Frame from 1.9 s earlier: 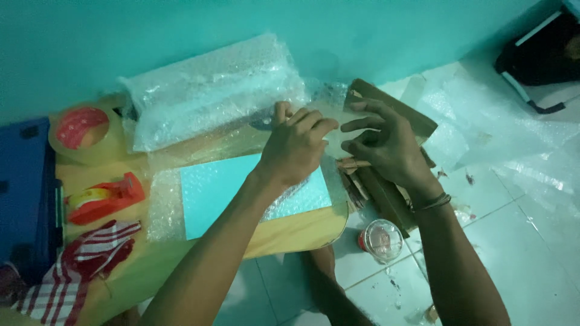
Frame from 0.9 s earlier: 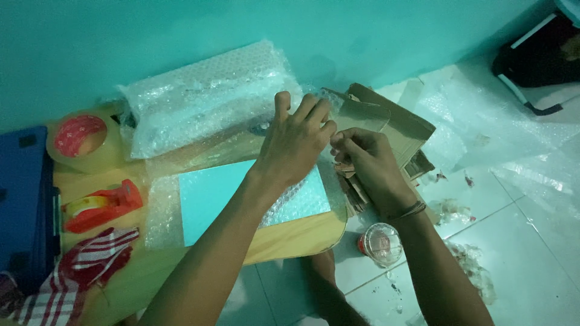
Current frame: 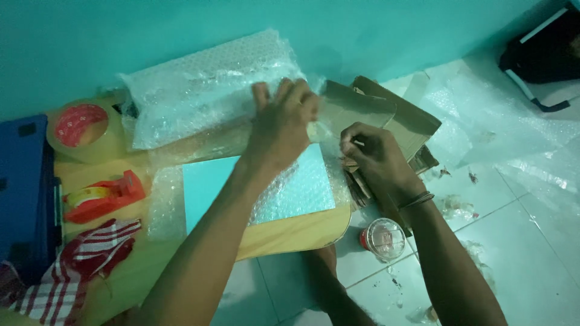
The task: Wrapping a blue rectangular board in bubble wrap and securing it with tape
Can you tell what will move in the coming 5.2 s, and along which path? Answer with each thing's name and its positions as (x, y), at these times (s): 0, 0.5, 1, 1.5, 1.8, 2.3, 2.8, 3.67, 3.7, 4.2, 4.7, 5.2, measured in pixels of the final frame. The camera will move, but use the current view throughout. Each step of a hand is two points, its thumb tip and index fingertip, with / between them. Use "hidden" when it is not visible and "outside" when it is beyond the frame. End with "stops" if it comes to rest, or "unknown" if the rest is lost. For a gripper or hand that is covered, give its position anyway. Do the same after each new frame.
left hand: (310, 119)/(311, 115) (315, 110)/(314, 108) (329, 141)/(327, 131) (323, 128)/(329, 126) (331, 126)/(317, 133) (324, 132)/(323, 142) (320, 134)/(320, 134) (332, 152)/(325, 146) (331, 152)/(325, 146) (333, 154)/(325, 148) (335, 156)/(321, 151) (330, 154)/(324, 136)
right hand: (341, 148)/(341, 145) (333, 145)/(339, 140) (344, 134)/(343, 132) (344, 139)/(345, 135) (342, 144)/(341, 140) (344, 148)/(339, 147) (337, 156)/(329, 160) (345, 131)/(345, 124) (345, 130)/(345, 123) (350, 202)/(348, 199) (285, 321)/(284, 314) (336, 123)/(338, 127)

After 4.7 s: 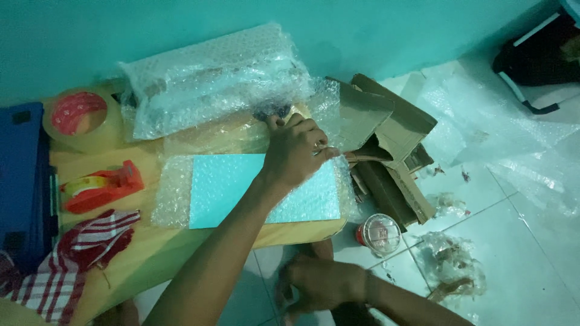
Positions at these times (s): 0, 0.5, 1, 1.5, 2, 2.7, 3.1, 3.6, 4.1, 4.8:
left hand: (340, 151)/(325, 146) (334, 150)/(328, 131) (341, 106)/(349, 96) (329, 102)/(334, 110) (328, 114)/(337, 113) (358, 113)/(356, 89) (362, 131)/(337, 128) (351, 128)/(341, 125) (347, 128)/(341, 129) (343, 129)/(342, 130)
right hand: (288, 315)/(286, 308) (340, 118)/(342, 122) (350, 110)/(352, 125) (350, 117)/(351, 113) (349, 125)/(358, 119) (356, 119)/(353, 114) (367, 128)/(359, 115) (364, 118)/(381, 106) (352, 121)/(360, 117) (359, 102)/(365, 117)

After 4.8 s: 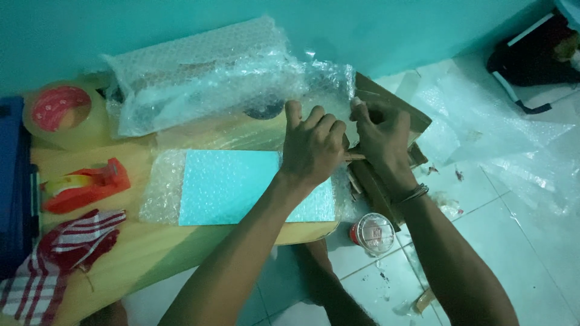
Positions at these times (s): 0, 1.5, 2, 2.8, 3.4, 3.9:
left hand: (337, 130)/(337, 131) (342, 131)/(335, 137) (344, 132)/(336, 136) (362, 138)/(343, 137) (263, 296)/(261, 287) (216, 303)/(218, 307)
right hand: (354, 103)/(359, 118) (337, 111)/(348, 109) (351, 99)/(358, 110) (343, 223)/(347, 222) (281, 281)/(276, 234) (318, 276)/(313, 258)

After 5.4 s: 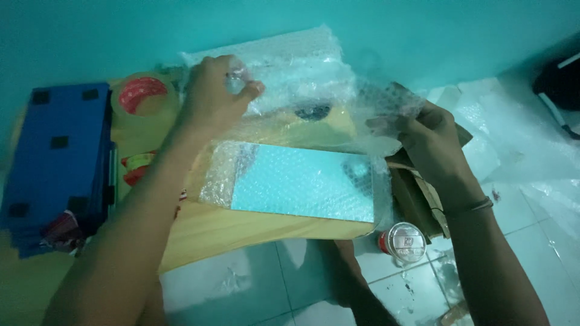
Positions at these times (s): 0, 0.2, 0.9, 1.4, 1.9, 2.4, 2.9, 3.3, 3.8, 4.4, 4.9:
clear bubble wrap sheet: (300, 149) (299, 161) (300, 190) (298, 195) (298, 194) (294, 193) stops
left hand: (258, 87)/(244, 83) (236, 120)/(229, 107) (221, 201)/(235, 200) (213, 231)/(234, 217) (234, 244)/(237, 213) (336, 249)/(336, 238) (330, 240)/(334, 239) (335, 239)/(337, 235) (332, 236)/(331, 240) (331, 235)/(336, 232) (338, 233)/(337, 229)
right hand: (396, 121)/(387, 107) (395, 155)/(396, 147) (377, 236)/(374, 221) (382, 257)/(380, 226) (343, 259)/(341, 244) (343, 257)/(346, 251) (354, 246)/(361, 243) (338, 265)/(350, 252) (344, 266)/(353, 258) (352, 255)/(359, 257) (343, 248)/(359, 263)

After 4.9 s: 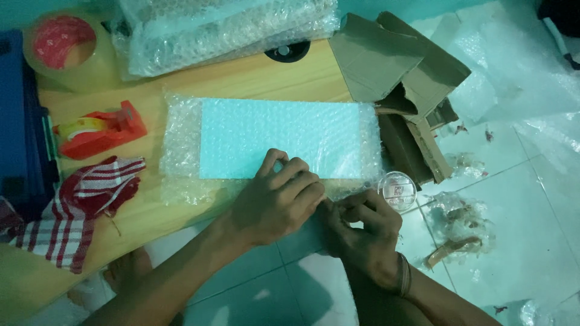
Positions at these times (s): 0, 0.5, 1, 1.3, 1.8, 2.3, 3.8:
left hand: (321, 194)/(320, 190) (320, 192)/(321, 188) (321, 191)/(320, 189) (318, 193)/(317, 191) (321, 195)/(311, 192) (326, 186)/(313, 181) (249, 217)/(256, 150)
right hand: (326, 210)/(344, 224) (327, 224)/(345, 202) (334, 212)/(363, 213) (340, 216)/(368, 209) (325, 227)/(313, 237) (309, 234)/(301, 236) (307, 228)/(307, 160)

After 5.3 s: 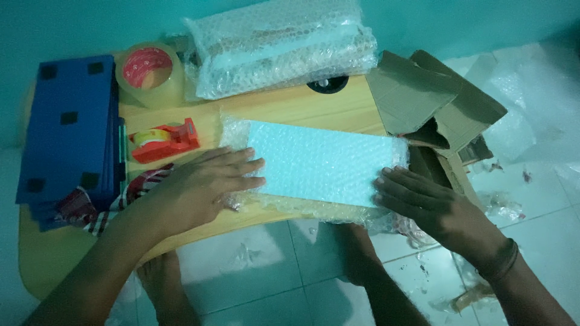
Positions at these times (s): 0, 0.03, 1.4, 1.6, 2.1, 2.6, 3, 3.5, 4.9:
red tape dispenser: (165, 141) (165, 141) (165, 141) (165, 141) (165, 141) (165, 141) (165, 141) (165, 141) (291, 155)
left hand: (230, 201)/(261, 187) (226, 199)/(259, 186) (216, 155)/(242, 130) (226, 137)/(245, 142) (244, 164)/(245, 149) (257, 161)/(250, 142) (291, 163)/(285, 122) (300, 191)/(293, 143) (289, 177)/(289, 142)
right hand: (400, 222)/(374, 198) (402, 219)/(374, 198) (417, 158)/(406, 135) (395, 140)/(391, 126) (378, 150)/(364, 115) (310, 171)/(313, 139) (310, 179)/(314, 138) (312, 179)/(319, 137) (322, 175)/(324, 148)

